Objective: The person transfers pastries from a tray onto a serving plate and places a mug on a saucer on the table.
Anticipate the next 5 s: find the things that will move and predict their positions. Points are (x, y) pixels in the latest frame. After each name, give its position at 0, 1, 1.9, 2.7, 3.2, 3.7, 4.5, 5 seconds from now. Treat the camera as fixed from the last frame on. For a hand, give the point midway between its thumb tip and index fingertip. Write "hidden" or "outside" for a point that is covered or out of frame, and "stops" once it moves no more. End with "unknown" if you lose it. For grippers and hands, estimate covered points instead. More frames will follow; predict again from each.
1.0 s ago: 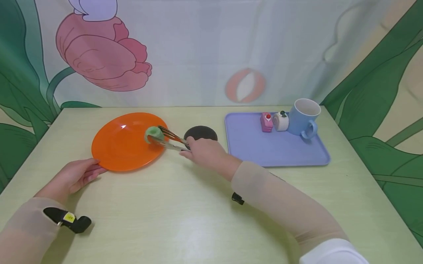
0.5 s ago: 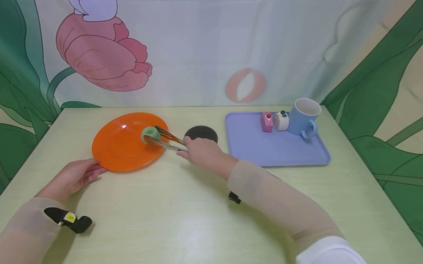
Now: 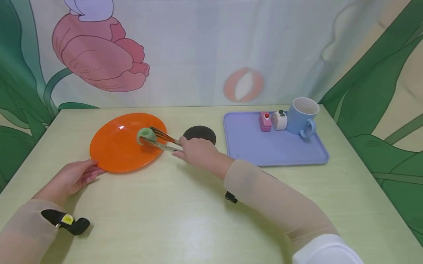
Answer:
metal serving tongs: (163, 142) (156, 142) (151, 143) (149, 143) (146, 143) (144, 143) (140, 143) (137, 145)
round green pastry: (146, 136) (140, 138) (135, 139) (132, 139) (129, 139) (127, 140) (123, 140) (121, 141)
right hand: (182, 150) (176, 151) (171, 150) (168, 151) (166, 150) (164, 150) (161, 151) (159, 152)

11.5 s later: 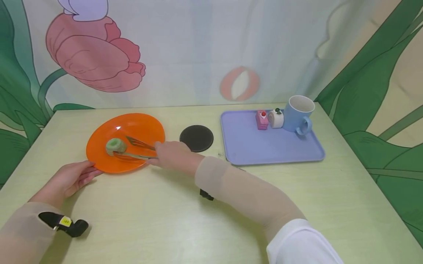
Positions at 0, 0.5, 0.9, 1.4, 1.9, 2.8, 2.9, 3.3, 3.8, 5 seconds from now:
metal serving tongs: (137, 150) (141, 149) (146, 148) (149, 147) (153, 145) (162, 144) (164, 142) (171, 141) (183, 139) (210, 134)
right hand: (159, 156) (163, 157) (166, 156) (170, 154) (173, 153) (180, 152) (182, 152) (189, 150) (197, 148) (220, 139)

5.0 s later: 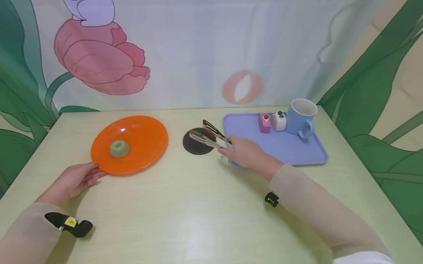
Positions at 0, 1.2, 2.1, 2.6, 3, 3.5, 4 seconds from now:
metal serving tongs: (213, 136) (241, 133) (259, 135) (264, 135) (266, 136) (272, 136) (277, 135)
right hand: (223, 142) (247, 144) (263, 142) (268, 143) (270, 144) (276, 143) (279, 142)

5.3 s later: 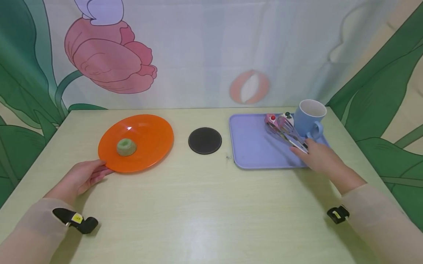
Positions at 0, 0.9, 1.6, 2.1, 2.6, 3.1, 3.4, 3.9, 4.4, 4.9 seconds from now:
right hand: (291, 142) (288, 143) (286, 142) stops

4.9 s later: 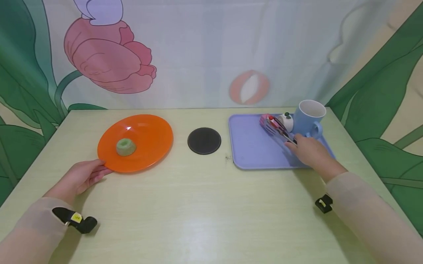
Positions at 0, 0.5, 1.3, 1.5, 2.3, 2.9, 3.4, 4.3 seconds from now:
metal serving tongs: (280, 130) (278, 130) (276, 131) (276, 130) (271, 130) (267, 129) (258, 128) (243, 128)
pink cake slice with cherry: (268, 121) (265, 121) (263, 121) (262, 121) (258, 120) (252, 120) (242, 118) (227, 119)
right hand: (283, 141) (281, 141) (279, 140) (279, 142) (277, 143) (273, 143) (266, 141) (253, 140)

